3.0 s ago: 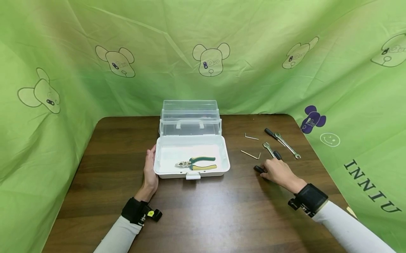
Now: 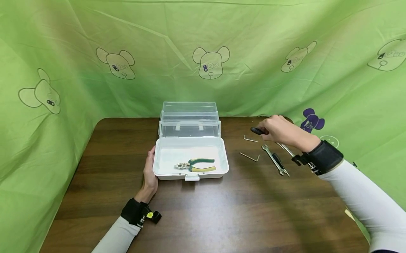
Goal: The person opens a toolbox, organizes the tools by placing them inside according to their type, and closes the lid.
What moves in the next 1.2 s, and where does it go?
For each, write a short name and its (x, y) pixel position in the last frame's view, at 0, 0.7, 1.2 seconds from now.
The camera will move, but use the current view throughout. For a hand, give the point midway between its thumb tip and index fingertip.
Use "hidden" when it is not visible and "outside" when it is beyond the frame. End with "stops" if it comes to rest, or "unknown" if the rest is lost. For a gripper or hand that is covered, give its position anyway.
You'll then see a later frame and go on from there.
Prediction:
black-handled screwdriver: (260, 133) (242, 111) (227, 101)
right hand: (266, 135) (247, 112) (233, 102)

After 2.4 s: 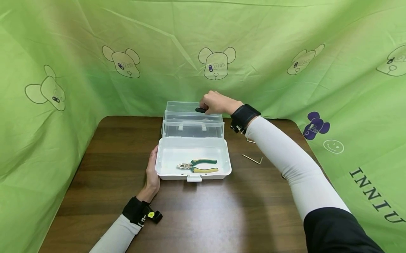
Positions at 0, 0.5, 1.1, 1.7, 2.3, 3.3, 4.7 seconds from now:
right hand: (211, 112) (211, 117) (212, 113) (213, 114) (214, 117) (232, 118) (259, 148)

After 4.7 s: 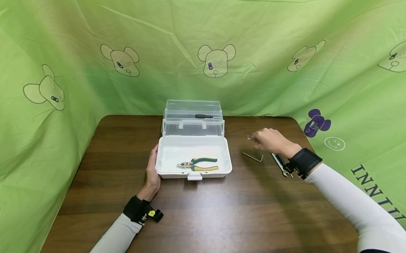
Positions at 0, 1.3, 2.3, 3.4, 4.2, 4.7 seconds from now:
long silver hex key: (253, 157) (253, 157) (250, 157) (250, 154) (249, 141) (243, 130)
right hand: (259, 146) (254, 158) (258, 158) (257, 156) (256, 143) (251, 131)

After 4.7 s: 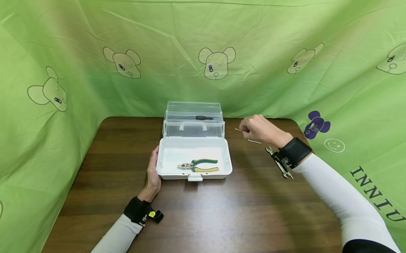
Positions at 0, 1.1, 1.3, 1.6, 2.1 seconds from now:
long silver hex key: (243, 131) (224, 110) (219, 107) (214, 106) hidden
right hand: (251, 132) (230, 110) (227, 108) (221, 107) unknown

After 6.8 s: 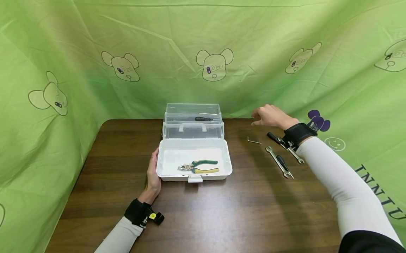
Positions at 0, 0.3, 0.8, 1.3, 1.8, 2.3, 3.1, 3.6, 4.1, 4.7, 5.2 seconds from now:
short silver hex key: (253, 141) (253, 141) (253, 141) (253, 141) (252, 141) (251, 141) (251, 141) (250, 141) (251, 140) (249, 131) (242, 120)
right hand: (257, 122) (258, 127) (258, 133) (257, 139) (256, 142) (254, 142) (254, 141) (257, 143) (258, 141) (258, 132) (252, 122)

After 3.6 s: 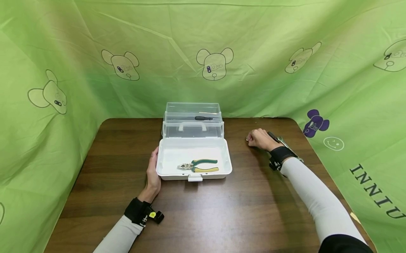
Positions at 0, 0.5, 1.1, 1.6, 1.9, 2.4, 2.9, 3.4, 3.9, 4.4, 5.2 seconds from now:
short silver hex key: (250, 141) (251, 139) (248, 130) (242, 120) (238, 113) (228, 105) (215, 102) (209, 104) (206, 109) stops
right hand: (256, 142) (258, 140) (258, 131) (252, 121) (245, 113) (235, 106) (221, 102) (214, 104) (210, 108) stops

